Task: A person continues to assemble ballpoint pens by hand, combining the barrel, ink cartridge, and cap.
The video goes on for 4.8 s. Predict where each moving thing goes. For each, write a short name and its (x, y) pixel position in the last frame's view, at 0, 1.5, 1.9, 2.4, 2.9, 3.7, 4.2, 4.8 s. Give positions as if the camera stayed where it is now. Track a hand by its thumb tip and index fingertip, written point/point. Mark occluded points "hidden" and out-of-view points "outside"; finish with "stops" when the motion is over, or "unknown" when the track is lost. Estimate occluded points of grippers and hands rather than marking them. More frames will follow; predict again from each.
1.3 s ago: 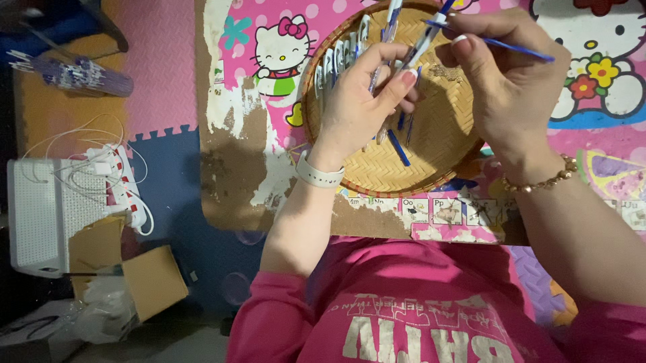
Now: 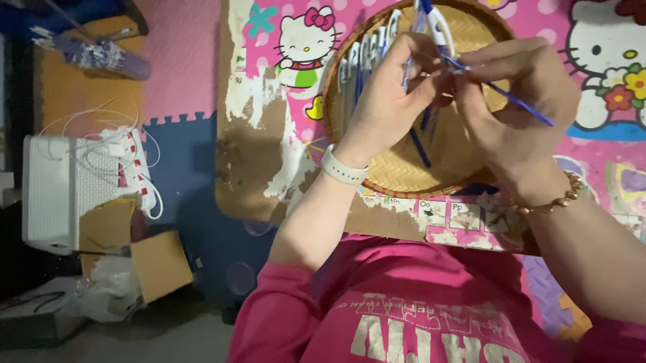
long blue ink refill: (502, 92) (488, 119) (483, 119) (486, 116) (528, 83) (498, 116) (498, 114) (519, 98)
clear pen barrel with white clip: (442, 52) (442, 57) (446, 59) (445, 61) (442, 57) (444, 62) (445, 62) (453, 69)
clear pen barrel with white clip: (413, 45) (418, 32) (422, 28) (422, 27) (419, 33) (420, 33) (422, 31) (429, 35)
short blue pen plunger: (427, 6) (413, 21) (416, 25) (417, 29) (420, 16) (415, 25) (420, 27) (433, 31)
left hand: (448, 74)/(445, 50) (447, 73)/(441, 60) (449, 75)/(447, 60) (446, 78)/(442, 62) (447, 74)/(443, 59) (448, 79)/(446, 58) (450, 78)/(439, 69) (455, 82)/(448, 69)
right hand: (468, 62)/(470, 69) (466, 84)/(472, 95) (471, 86)/(473, 95) (469, 86)/(466, 93) (484, 61)/(500, 70) (472, 81)/(467, 91) (472, 92)/(462, 98) (481, 85)/(483, 85)

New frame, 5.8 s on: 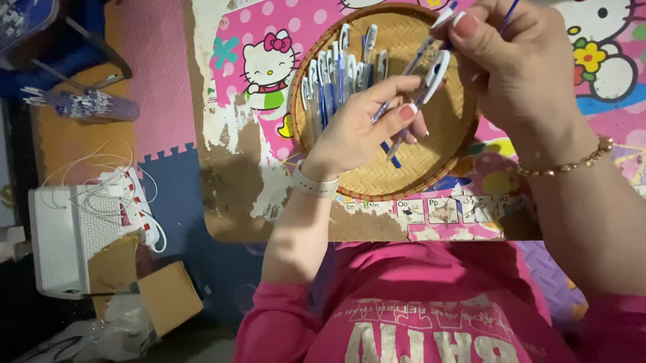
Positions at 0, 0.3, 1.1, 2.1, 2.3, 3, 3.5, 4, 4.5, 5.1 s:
long blue ink refill: (508, 16) (485, 29) (438, 56) (459, 30) (464, 27) (455, 67) (462, 69) (438, 71) (401, 89) (401, 84)
clear pen barrel with white clip: (416, 106) (420, 109) (371, 71) (344, 61) (339, 60) (340, 59) (327, 52) (347, 99) (354, 105) (354, 105)
clear pen barrel with white clip: (410, 69) (416, 77) (335, 54) (278, 65) (273, 68) (279, 67) (265, 65) (274, 100) (307, 120) (316, 57)
short blue pen plunger: (447, 44) (478, 29) (379, 160) stops
thin blue ink refill: hidden hidden hidden (358, 63) (380, 61) (422, 70) (437, 62) (416, 66) (397, 113) (396, 121)
short blue pen plunger: hidden hidden hidden hidden hidden hidden hidden (212, 80) (292, 84) (337, 53)
left hand: (412, 112)/(427, 86) (410, 118)/(429, 94) (371, 74)/(358, 28) (311, 56)/(297, 34) (298, 59)/(287, 39) (295, 55)/(288, 39) (295, 50)/(286, 35) (335, 108)/(344, 97) (341, 148)/(340, 123) (316, 54)/(328, 54)
right hand: (458, 17)/(462, 44) outside/(502, 15) (410, 74)/(411, 87) (411, 66)/(404, 60) (421, 61)/(423, 67) (431, 83)/(421, 75) (461, 77)/(442, 61) (433, 82)/(433, 89) (403, 107)/(413, 100) (407, 100)/(420, 111)

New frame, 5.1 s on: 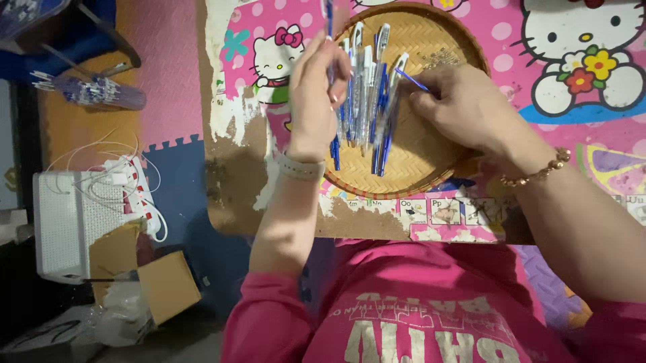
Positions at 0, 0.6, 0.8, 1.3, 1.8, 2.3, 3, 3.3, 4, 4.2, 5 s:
long blue ink refill: (414, 82) (514, 19) (488, 38) (462, 66) (439, 116) (433, 116) (431, 115) (432, 113) (474, 28) (484, 26) (431, 59)
clear pen barrel with white clip: (330, 50) (378, 67) (376, 64) (379, 70) (385, 73) (383, 73) (382, 75) (381, 77) (392, 113) (399, 114) (366, 83)
short blue pen plunger: (352, 48) (408, 13) (406, 8) (385, 11) (349, 52) (348, 56) (348, 61) (344, 60) (420, 53) (428, 59) (390, 113)
left hand: (330, 48)/(342, 47) (376, 81)/(375, 54) (378, 79)/(375, 50) (377, 82)/(384, 64) (391, 93)/(383, 76) (387, 91)/(382, 63) (388, 92)/(382, 67) (388, 92)/(382, 67) (394, 115)/(405, 99) (400, 121)/(420, 92) (368, 87)/(371, 33)
right hand: (418, 98)/(431, 109) outside/(461, 22) (439, 48)/(440, 37) (417, 70)/(428, 58) (406, 96)/(398, 106) (409, 102)/(411, 118) (409, 100)/(399, 109) (406, 102)/(398, 111) (431, 44)/(445, 69) (436, 39)/(439, 48) (398, 74)/(399, 89)

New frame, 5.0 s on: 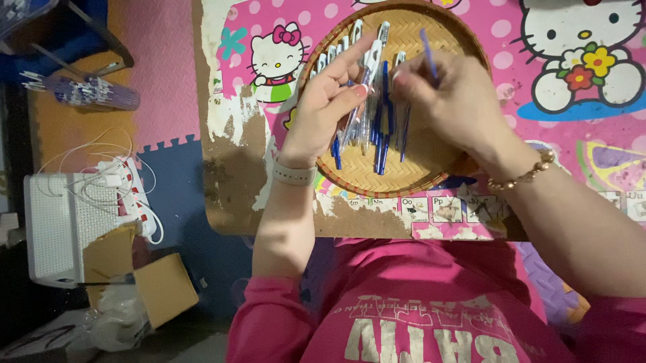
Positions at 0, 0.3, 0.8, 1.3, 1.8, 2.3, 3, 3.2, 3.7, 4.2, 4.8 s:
long blue ink refill: (430, 58) (456, 42) (466, 35) (489, 32) (519, 23) (530, 18) (536, 11) (529, 15) (517, 21) (460, 31) outside
clear pen barrel with white clip: (365, 83) (364, 119) (354, 72) (322, 64) (324, 55) (375, 90) hidden hidden hidden hidden hidden
thin blue ink refill: hidden hidden (373, 73) (387, 58) (434, 46) (439, 38) (455, 29) (452, 53) (447, 93) (408, 111) (415, 108)
bunch of clear pen barrels: (355, 95) (355, 95) (355, 95) (355, 95) (355, 95) (355, 95) (355, 95) (363, 79) (352, 76) (350, 70) (350, 71)
left hand: (368, 87)/(370, 33) (379, 97)/(393, 84) (348, 72)/(361, 56) (294, 62)/(317, 58) (318, 61)/(328, 44) (343, 108)/(370, 66) (390, 76)/(389, 70) (428, 68)/(422, 54) (389, 107)/(389, 80) (377, 89)/(372, 71) (418, 133)/(419, 120)
right hand: (398, 74)/(398, 89) (403, 68)/(402, 72) (416, 58)/(408, 65) (426, 52)/(429, 48) (465, 38)/(466, 34) (479, 30)/(477, 25) (498, 17)/(507, 16) unknown

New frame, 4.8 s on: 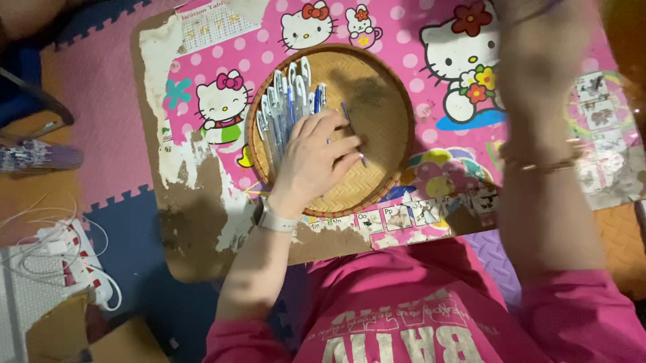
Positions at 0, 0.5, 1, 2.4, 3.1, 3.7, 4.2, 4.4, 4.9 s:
long blue ink refill: (535, 12) hidden hidden (381, 94) (372, 120) (369, 137) (361, 148) stops
thin blue ink refill: (353, 133) (332, 133) hidden hidden hidden hidden hidden hidden hidden
clear and white pen with blue button: hidden hidden hidden (312, 101) (302, 103) (303, 108) (308, 134) stops
short blue pen plunger: hidden hidden hidden (334, 73) (309, 75) stops
bunch of clear pen barrels: (288, 109) (284, 104) (275, 105) (260, 122) stops
left hand: (360, 154)/(359, 143) (338, 139)/(335, 133) (338, 136)/(336, 123) (318, 125)/(325, 116) (321, 124)/(319, 109) (325, 125)/(320, 107) (329, 124)/(319, 103) stops

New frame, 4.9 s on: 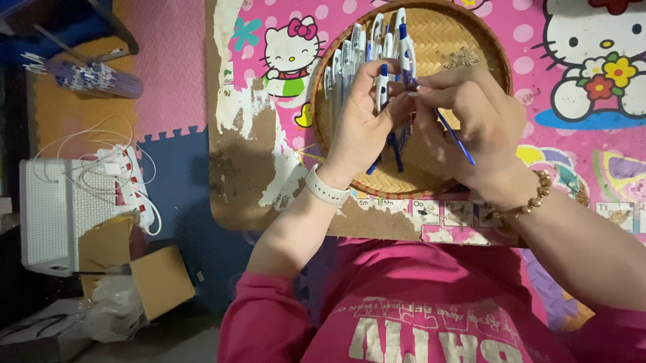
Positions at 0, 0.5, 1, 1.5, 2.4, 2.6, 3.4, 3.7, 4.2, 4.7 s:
long blue ink refill: (447, 126) (451, 121) (545, 61) (521, 29) (422, 95) (471, 57) (462, 56) (466, 60) (511, 35) (535, 29)
clear pen barrel with white clip: (408, 77) (406, 77) (405, 82) (412, 114) (368, 93) (369, 92) (367, 75) (337, 67) (326, 57) (338, 64)
clear and white pen with blue button: (382, 103) (380, 103) (380, 110) (386, 122) (346, 102) (348, 104) (323, 96) (289, 81) (292, 90) (322, 90)
short blue pen plunger: (403, 31) (399, 31) (411, 12) (461, 59) (398, 144) (399, 152) stops
thin blue ink refill: hidden hidden hidden hidden hidden hidden (384, 77) (390, 78) (438, 69) (472, 65)
left hand: (410, 94)/(401, 66) (408, 94)/(400, 69) (404, 91)/(409, 67) (413, 112)/(429, 92) (367, 86)/(383, 61) (370, 90)/(387, 67) (350, 82)/(360, 64) (301, 62)/(317, 48) (283, 56)/(299, 40) (348, 69)/(348, 58)
right hand: (428, 91)/(431, 99) (423, 94)/(428, 96) (525, 44)/(471, 40) (466, 43)/(470, 50) (401, 114)/(410, 115) (427, 70)/(425, 76) (424, 81)/(419, 84) (422, 85)/(427, 94) (468, 69)/(468, 70) (504, 61)/(498, 54)

